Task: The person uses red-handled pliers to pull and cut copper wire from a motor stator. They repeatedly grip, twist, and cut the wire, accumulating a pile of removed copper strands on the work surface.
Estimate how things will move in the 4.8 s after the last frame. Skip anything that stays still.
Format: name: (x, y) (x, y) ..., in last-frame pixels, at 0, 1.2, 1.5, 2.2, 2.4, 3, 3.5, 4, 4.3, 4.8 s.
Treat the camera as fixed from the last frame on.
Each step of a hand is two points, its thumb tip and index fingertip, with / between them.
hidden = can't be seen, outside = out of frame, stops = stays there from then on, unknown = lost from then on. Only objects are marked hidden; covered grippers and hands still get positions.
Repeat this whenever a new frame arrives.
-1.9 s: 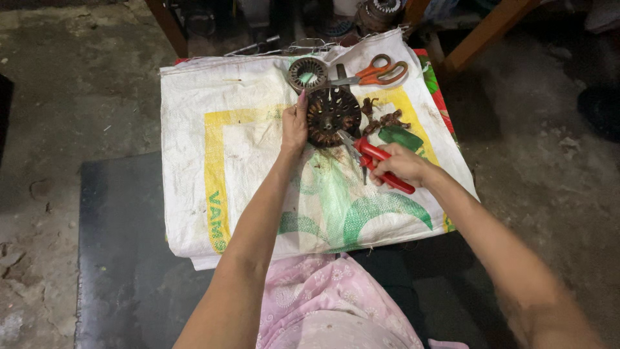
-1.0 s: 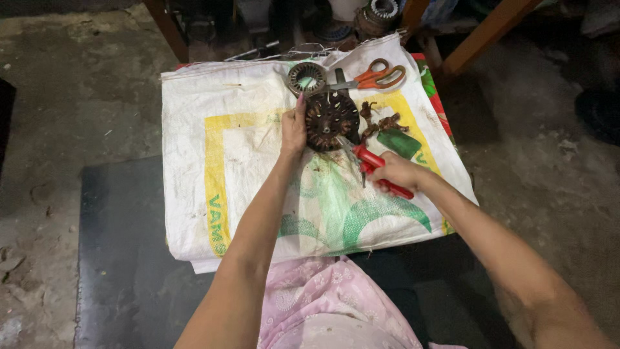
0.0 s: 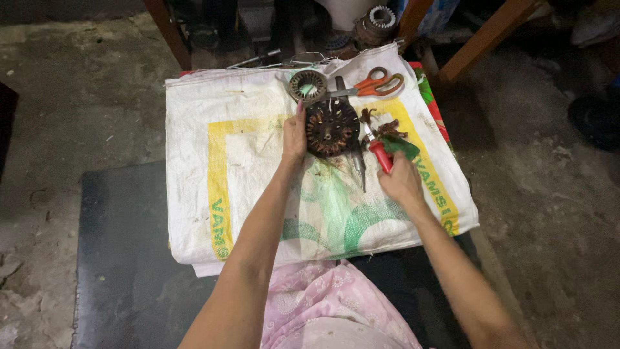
left hand: (299, 103)/(299, 131) (292, 124)/(307, 116) (293, 123)/(312, 121) (299, 124)/(308, 120) (299, 125)/(312, 123) (300, 122)/(311, 128) (290, 121)/(308, 130) (347, 98)/(334, 100) (355, 110)/(339, 101) (342, 98)/(338, 93)
right hand: (381, 174)/(391, 163) (369, 172)/(382, 159) (370, 173)/(384, 159) (372, 171)/(385, 157) (371, 171)/(384, 156) (371, 173)/(384, 159) (371, 169)/(388, 158) stops

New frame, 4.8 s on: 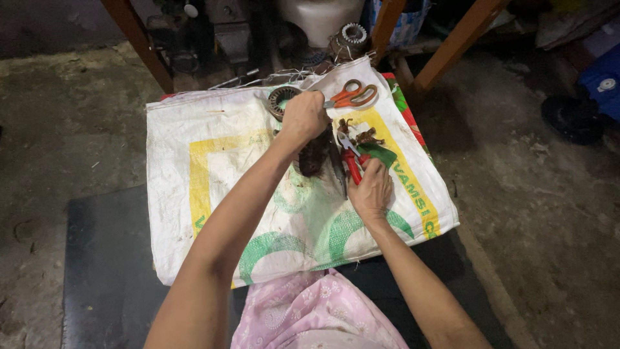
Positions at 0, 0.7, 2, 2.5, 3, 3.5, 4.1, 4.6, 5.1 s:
large dark motor stator with shaft and copper windings: (313, 147) (309, 148) (300, 146) (307, 146) (313, 146) (306, 140) (309, 143) (317, 125) (301, 160)
left hand: (320, 112)/(316, 108) (318, 120)/(299, 120) (307, 113)/(296, 106) (331, 109)/(308, 116) (320, 134)/(305, 120) (304, 114)/(294, 121) (317, 113)/(300, 121) (325, 97)/(312, 97) (311, 109)/(311, 123)

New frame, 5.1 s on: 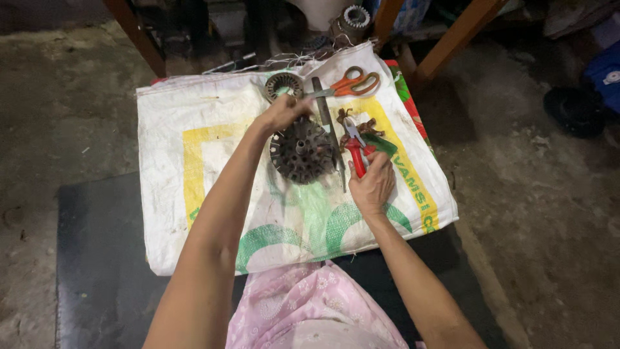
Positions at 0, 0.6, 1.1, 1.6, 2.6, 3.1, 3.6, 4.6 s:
red-handled pliers: (360, 153) (360, 155) (367, 148) (363, 139) (357, 158) (364, 158) stops
left hand: (312, 98)/(312, 112) (322, 177)/(278, 116) (325, 181)/(281, 122) stops
right hand: (351, 164)/(372, 158) (369, 170)/(371, 162) (377, 158)/(378, 146) (376, 149)/(372, 130) (358, 176)/(367, 169) (380, 179)/(378, 165) (372, 175)/(375, 162) (371, 171)/(370, 168)

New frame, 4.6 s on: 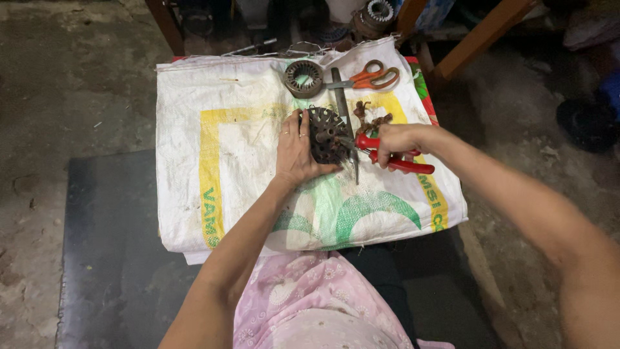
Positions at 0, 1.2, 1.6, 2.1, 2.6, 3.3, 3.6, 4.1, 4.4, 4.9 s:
red-handled pliers: (382, 153) (370, 160) (380, 156) (383, 142) (383, 149) (375, 153) (373, 156) (381, 156) (382, 150) (382, 145)
right hand: (386, 166)/(384, 164) (383, 170)/(381, 161) (377, 172)/(386, 169) (395, 156)/(397, 156) (386, 165)/(385, 163) (379, 164)/(383, 152) (377, 168)/(382, 156) (395, 174)/(373, 165) (398, 167)/(377, 160) (382, 162)/(381, 160)

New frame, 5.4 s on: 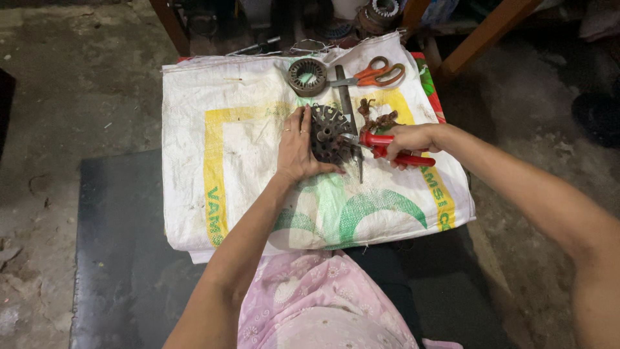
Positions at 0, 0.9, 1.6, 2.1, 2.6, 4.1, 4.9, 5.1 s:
red-handled pliers: (385, 145) (374, 156) (376, 155) (382, 154) (381, 148) (372, 149) (377, 138) (379, 137)
right hand: (390, 163)/(386, 162) (387, 172)/(385, 161) (392, 165)/(390, 156) (394, 173)/(385, 170) (381, 157)/(381, 162) (384, 158)/(387, 149) (398, 145)/(390, 131) (400, 146)/(390, 137)

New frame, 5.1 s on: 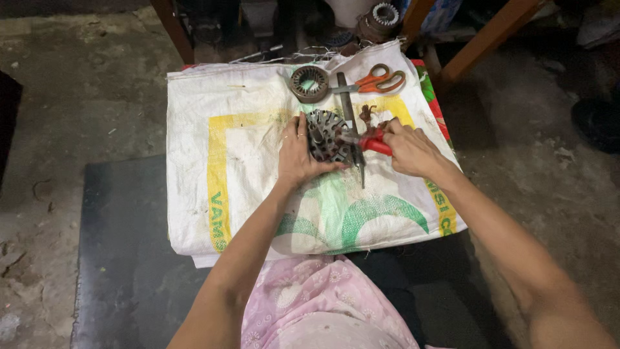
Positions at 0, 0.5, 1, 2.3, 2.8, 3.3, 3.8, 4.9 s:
red-handled pliers: (380, 143) (383, 146) (381, 142) (380, 162) (382, 141) (381, 145) (382, 138) (382, 138)
left hand: (342, 169)/(298, 113) (342, 167)/(297, 112) (343, 168)/(300, 113) (341, 173)/(308, 109) (332, 143)/(302, 103) (325, 133)/(306, 108) (325, 133)/(307, 108) (330, 132)/(306, 109)
right hand: (401, 153)/(391, 144) (397, 157)/(396, 143) (397, 155)/(395, 140) (393, 174)/(386, 172) (399, 149)/(391, 139) (400, 163)/(395, 147) (397, 153)/(395, 138) (394, 140)/(389, 126)

